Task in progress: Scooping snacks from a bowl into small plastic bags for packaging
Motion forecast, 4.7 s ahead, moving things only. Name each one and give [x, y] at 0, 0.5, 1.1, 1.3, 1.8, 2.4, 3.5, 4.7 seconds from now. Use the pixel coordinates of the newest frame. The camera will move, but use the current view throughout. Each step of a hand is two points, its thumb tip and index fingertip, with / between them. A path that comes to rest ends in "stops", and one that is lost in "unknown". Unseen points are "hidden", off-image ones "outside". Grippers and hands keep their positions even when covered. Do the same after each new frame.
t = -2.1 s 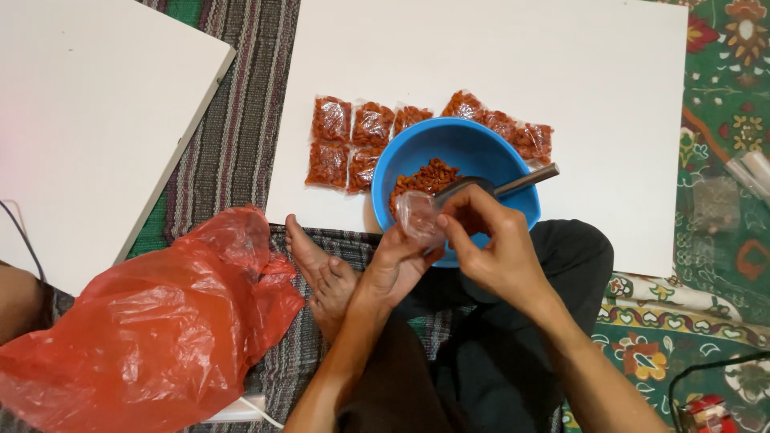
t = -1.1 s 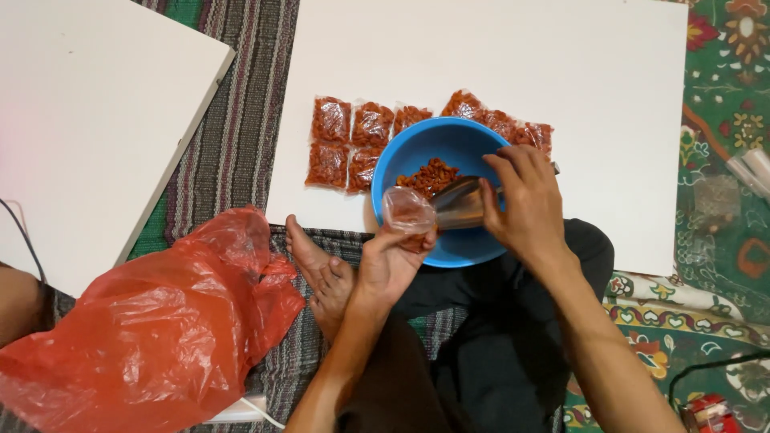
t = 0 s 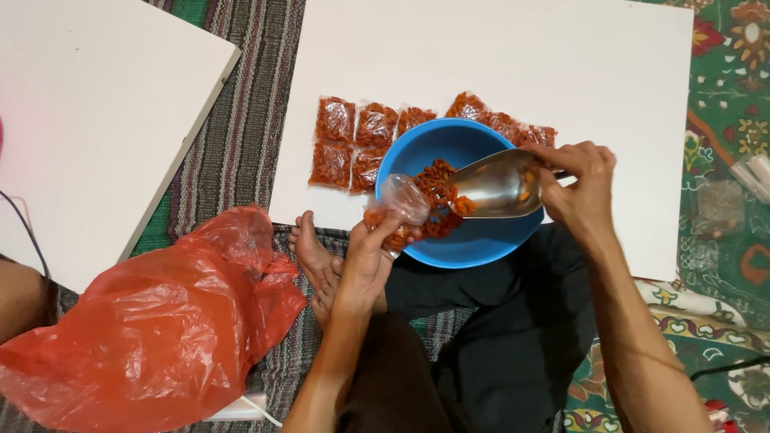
small clear plastic snack bag: [398, 210] [417, 220] [419, 222] [421, 220] [424, 226] [438, 224] [429, 223] [435, 227]
metal scoop: [509, 183] [513, 186] [516, 189] [529, 172] [476, 205] [487, 207] stops
left hand: [398, 211]/[398, 213] [424, 233]/[430, 211] [422, 236]/[428, 212] [417, 239]/[425, 213] [418, 238]/[427, 217] [425, 230]/[434, 214] [432, 231]/[429, 221] [427, 227]/[428, 202]
right hand: [536, 171]/[525, 150] [539, 148]/[526, 131] [538, 153]/[509, 144] [568, 151]/[562, 116] [483, 199]/[484, 177] [455, 212]/[450, 209] [436, 228]/[435, 218] [428, 234]/[438, 228]

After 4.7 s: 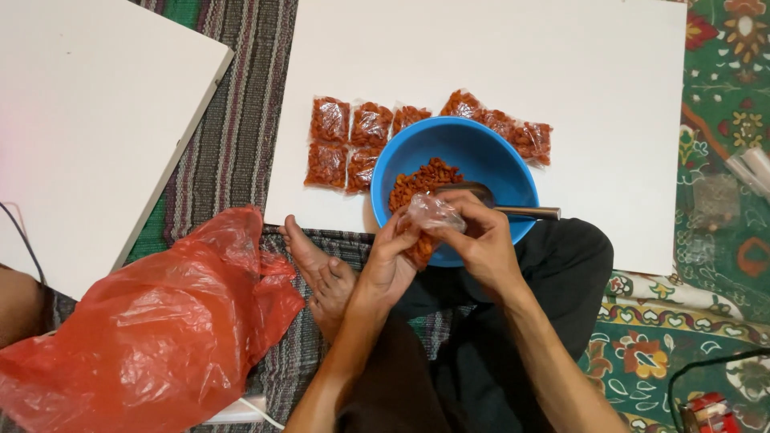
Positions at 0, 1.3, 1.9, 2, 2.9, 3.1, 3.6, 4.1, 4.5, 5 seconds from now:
small clear plastic snack bag: [428, 225] [430, 219] [501, 216] [463, 214] [475, 232] [466, 232] [461, 232] [435, 218] [409, 220] [387, 218]
left hand: [421, 225]/[422, 200] [396, 214]/[414, 194] [397, 206]/[429, 194] [403, 210]/[430, 196] [475, 217]/[472, 213] [460, 215]/[457, 211] [445, 227]/[454, 215] [386, 202]/[428, 184] [386, 198]/[409, 211] [371, 202]/[390, 214]
right hand: [422, 232]/[431, 226] [435, 223]/[437, 215] [494, 214]/[504, 219] [460, 222]/[464, 218] [486, 226]/[493, 216] [477, 231]/[487, 223] [478, 232]/[485, 225] [480, 212]/[485, 211] [493, 208]/[510, 188] [473, 201]/[490, 200]

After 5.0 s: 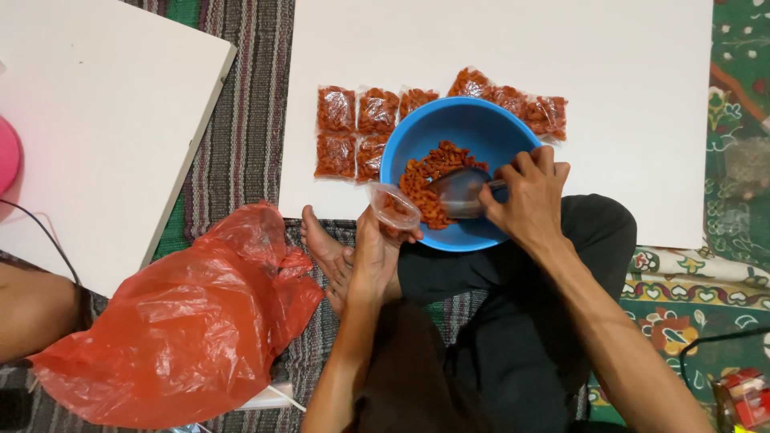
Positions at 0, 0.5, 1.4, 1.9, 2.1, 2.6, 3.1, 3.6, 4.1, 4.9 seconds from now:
small clear plastic snack bag: [395, 209] [393, 210] [422, 208] [418, 209] [417, 199] [419, 210] [410, 213] [441, 207] [410, 211] [385, 208]
metal scoop: [474, 192] [483, 186] [539, 169] [528, 179] [551, 154] [473, 182] [474, 184] [477, 181] [472, 186] [464, 175]
left hand: [377, 194]/[397, 204] [372, 193]/[391, 201] [402, 195]/[410, 192] [391, 194]/[411, 185] [387, 196]/[412, 184] [412, 209]/[414, 204] [403, 213]/[402, 206] [402, 200]/[430, 193] [376, 194]/[403, 199] [362, 196]/[395, 188]
right hand: [481, 185]/[499, 184] [499, 174]/[517, 175] [592, 157]/[601, 144] [582, 166]/[603, 163] [602, 143]/[616, 149] [491, 205]/[500, 185] [476, 200]/[491, 173] [442, 217]/[446, 207] [499, 190]/[513, 165] [484, 185]/[496, 175]

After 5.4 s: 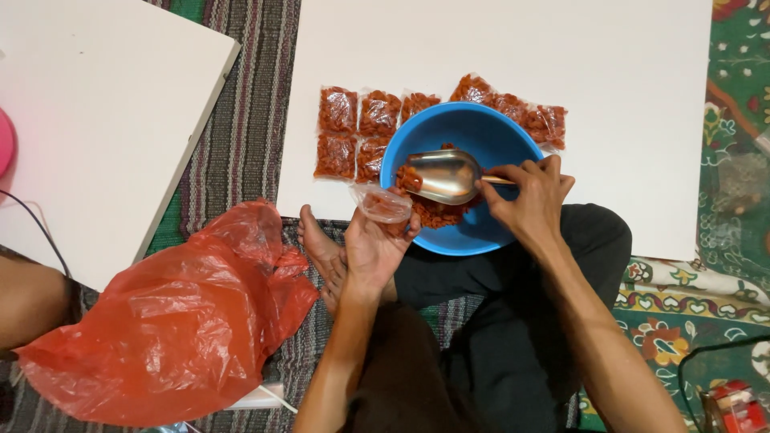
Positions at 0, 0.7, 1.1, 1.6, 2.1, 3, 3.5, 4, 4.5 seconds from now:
small clear plastic snack bag: [384, 208] [422, 209] [422, 213] [427, 212] [427, 216] [451, 204] [456, 213] [455, 214] [459, 219]
metal scoop: [457, 177] [540, 167] [526, 181] [536, 185] [480, 193] [475, 183] stops
left hand: [361, 196]/[395, 189] [399, 201]/[410, 191] [404, 203]/[413, 194] [397, 199]/[425, 190] [399, 200]/[415, 196] [408, 195]/[438, 188] [442, 217]/[438, 194] [437, 212]/[437, 195] [431, 207]/[435, 191]
right hand: [480, 187]/[492, 178] [586, 176]/[602, 149] [582, 183]/[599, 161] [598, 203]/[611, 170] [497, 220]/[509, 191] [462, 210]/[464, 200] [452, 222]/[465, 211] [456, 256]/[466, 193] [486, 206]/[491, 200]

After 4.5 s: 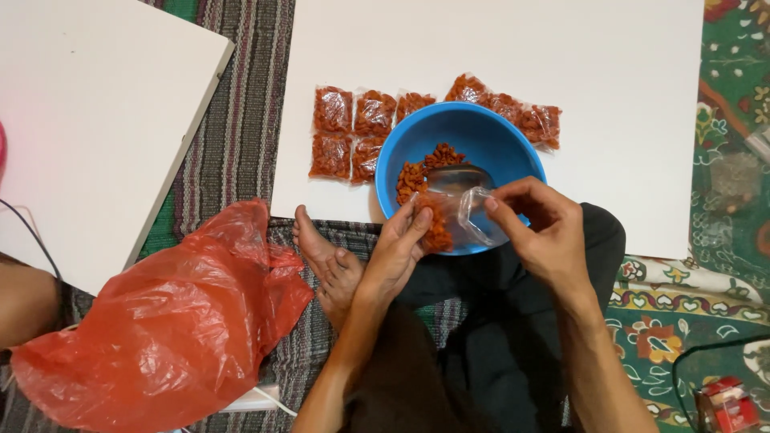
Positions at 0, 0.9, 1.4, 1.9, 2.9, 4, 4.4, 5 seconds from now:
small clear plastic snack bag: [457, 220] [447, 226] [438, 220] [435, 223] [421, 221] [395, 207] [427, 204] [429, 204]
metal scoop: [476, 184] [476, 184] [476, 184] [476, 184] [466, 191] [490, 182] [552, 171] [544, 178]
left hand: [428, 208]/[433, 192] [426, 211]/[434, 193] [404, 204]/[423, 193] [405, 206]/[427, 194] [391, 201]/[406, 192] [371, 201]/[389, 193] [395, 199]/[410, 186] [400, 201]/[416, 186]
right hand: [484, 207]/[489, 201] [450, 248]/[469, 176] [442, 264]/[449, 253] [457, 246]/[450, 222] [482, 181]/[483, 163] [514, 185]/[509, 156] [594, 156]/[587, 126] [605, 163]/[582, 130]

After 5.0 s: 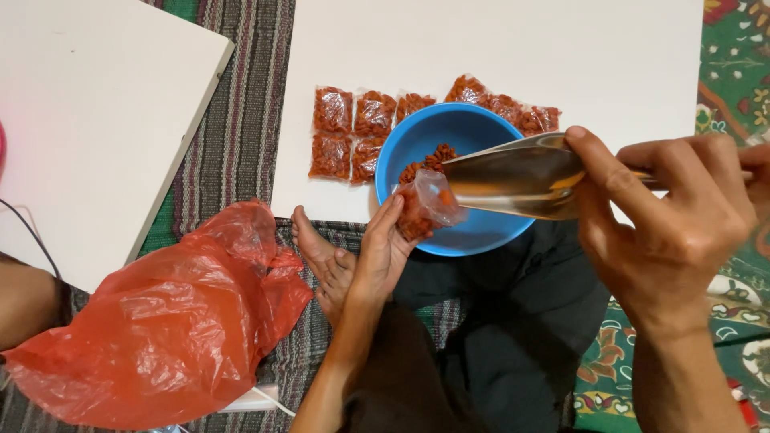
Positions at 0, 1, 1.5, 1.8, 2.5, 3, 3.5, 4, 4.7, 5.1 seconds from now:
small clear plastic snack bag: [426, 204] [437, 214] [444, 208] [450, 208] [421, 201] [388, 191] [386, 193] [386, 193] [419, 198] [426, 200]
metal scoop: [535, 178] [480, 192] [480, 192] [480, 192] [480, 192] [481, 187] [461, 200] [462, 202] [552, 161] [543, 165]
left hand: [397, 202]/[413, 186] [426, 224]/[418, 185] [440, 227]/[441, 192] [435, 227]/[440, 201] [397, 207]/[410, 189] [368, 199]/[386, 186] [372, 201]/[390, 187] [371, 197]/[392, 181] [395, 206]/[407, 189] [403, 207]/[417, 191]
right hand: [599, 162]/[575, 129] [440, 260]/[440, 173] [450, 207]/[426, 176] [443, 254]/[461, 188] [494, 182]/[493, 164] [504, 195]/[507, 172] [479, 194]/[486, 186] [486, 194]/[491, 187] [602, 157]/[613, 135] [607, 155]/[604, 128]

